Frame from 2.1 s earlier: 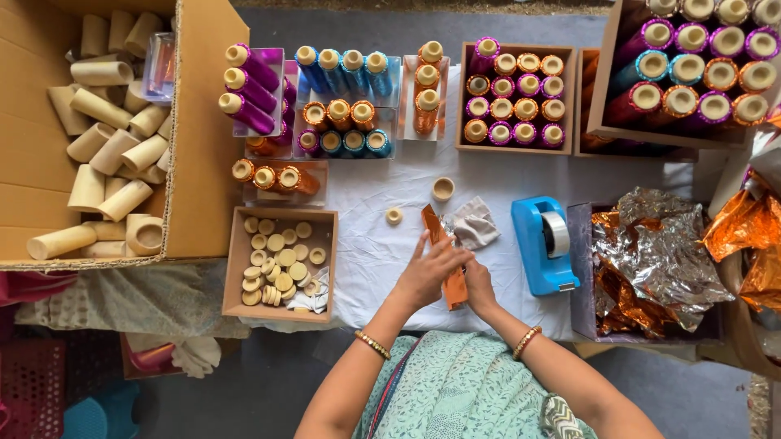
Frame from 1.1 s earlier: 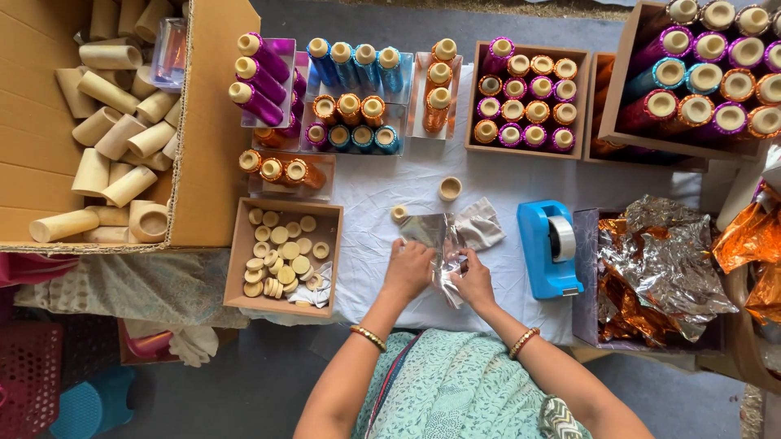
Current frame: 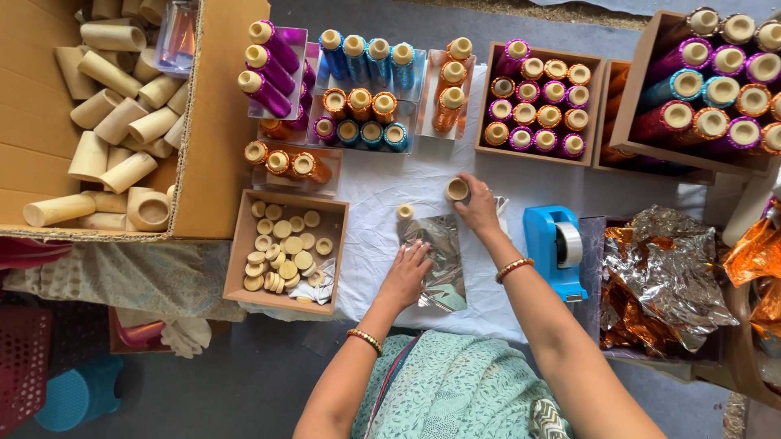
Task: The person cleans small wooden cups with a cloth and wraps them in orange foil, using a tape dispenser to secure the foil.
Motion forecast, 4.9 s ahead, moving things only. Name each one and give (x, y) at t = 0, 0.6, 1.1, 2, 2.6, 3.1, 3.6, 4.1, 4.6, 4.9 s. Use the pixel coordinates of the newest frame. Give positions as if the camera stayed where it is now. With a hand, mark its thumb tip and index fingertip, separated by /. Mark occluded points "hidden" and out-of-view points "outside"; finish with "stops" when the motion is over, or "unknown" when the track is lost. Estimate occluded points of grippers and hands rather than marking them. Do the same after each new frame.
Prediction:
orange and silver foil sheet: (437, 259) (444, 220) (436, 213) (431, 212) (433, 215) stops
small wooden cup: (458, 190) (463, 252) (447, 248) (442, 244) (446, 246) (447, 245) (447, 236) stops
left hand: (422, 287)/(429, 265) (427, 247)/(438, 226) (426, 258)/(437, 240) (431, 260)/(432, 254) (443, 271)/(450, 243) (442, 249)/(443, 240) (443, 233)/(442, 227) (441, 239)/(448, 223) (437, 236)/(448, 219) (441, 238)/(447, 217)
right hand: (452, 205)/(459, 175) (465, 266)/(464, 239) (455, 263)/(448, 241) (456, 276)/(446, 231) (455, 258)/(445, 238) (455, 261)/(458, 237) (455, 256)/(450, 239) (456, 246)/(451, 223) (457, 246)/(455, 220) (457, 245)/(459, 224)

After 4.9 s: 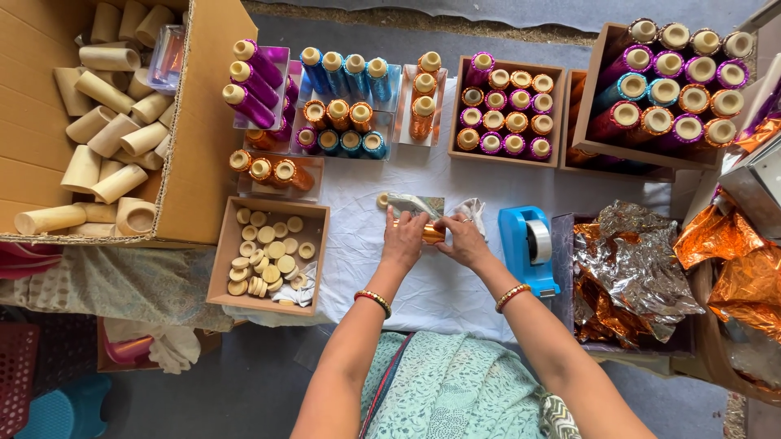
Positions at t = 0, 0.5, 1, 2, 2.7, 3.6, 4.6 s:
orange and silver foil sheet: (417, 215) (414, 216) (413, 222) (413, 226) (413, 227) (415, 231) (414, 235)
small wooden cup: (428, 233) (425, 230) (421, 232) (421, 236) (421, 237) (421, 240) (426, 249)
left hand: (420, 240)/(425, 219) (422, 235)/(423, 222) (423, 245)/(403, 228) (421, 244)/(412, 237) (424, 248)/(410, 239) (416, 236)/(407, 225) (426, 256)/(432, 241)
right hand: (436, 246)/(437, 226) (432, 245)/(429, 220) (432, 246)/(428, 224) (433, 248)/(425, 227) (433, 249)/(426, 228) (434, 250)/(426, 229) (437, 264)/(433, 235)

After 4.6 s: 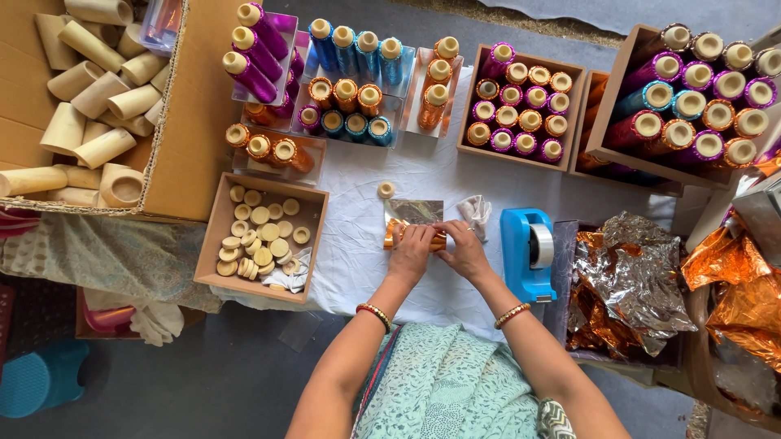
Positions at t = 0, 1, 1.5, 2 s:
left hand: (425, 246)/(432, 231) (429, 246)/(427, 224) (427, 234)/(428, 219) (431, 211)/(430, 206)
right hand: (436, 255)/(435, 225) (436, 246)/(438, 227) (436, 240)/(435, 227) (437, 239)/(437, 220)

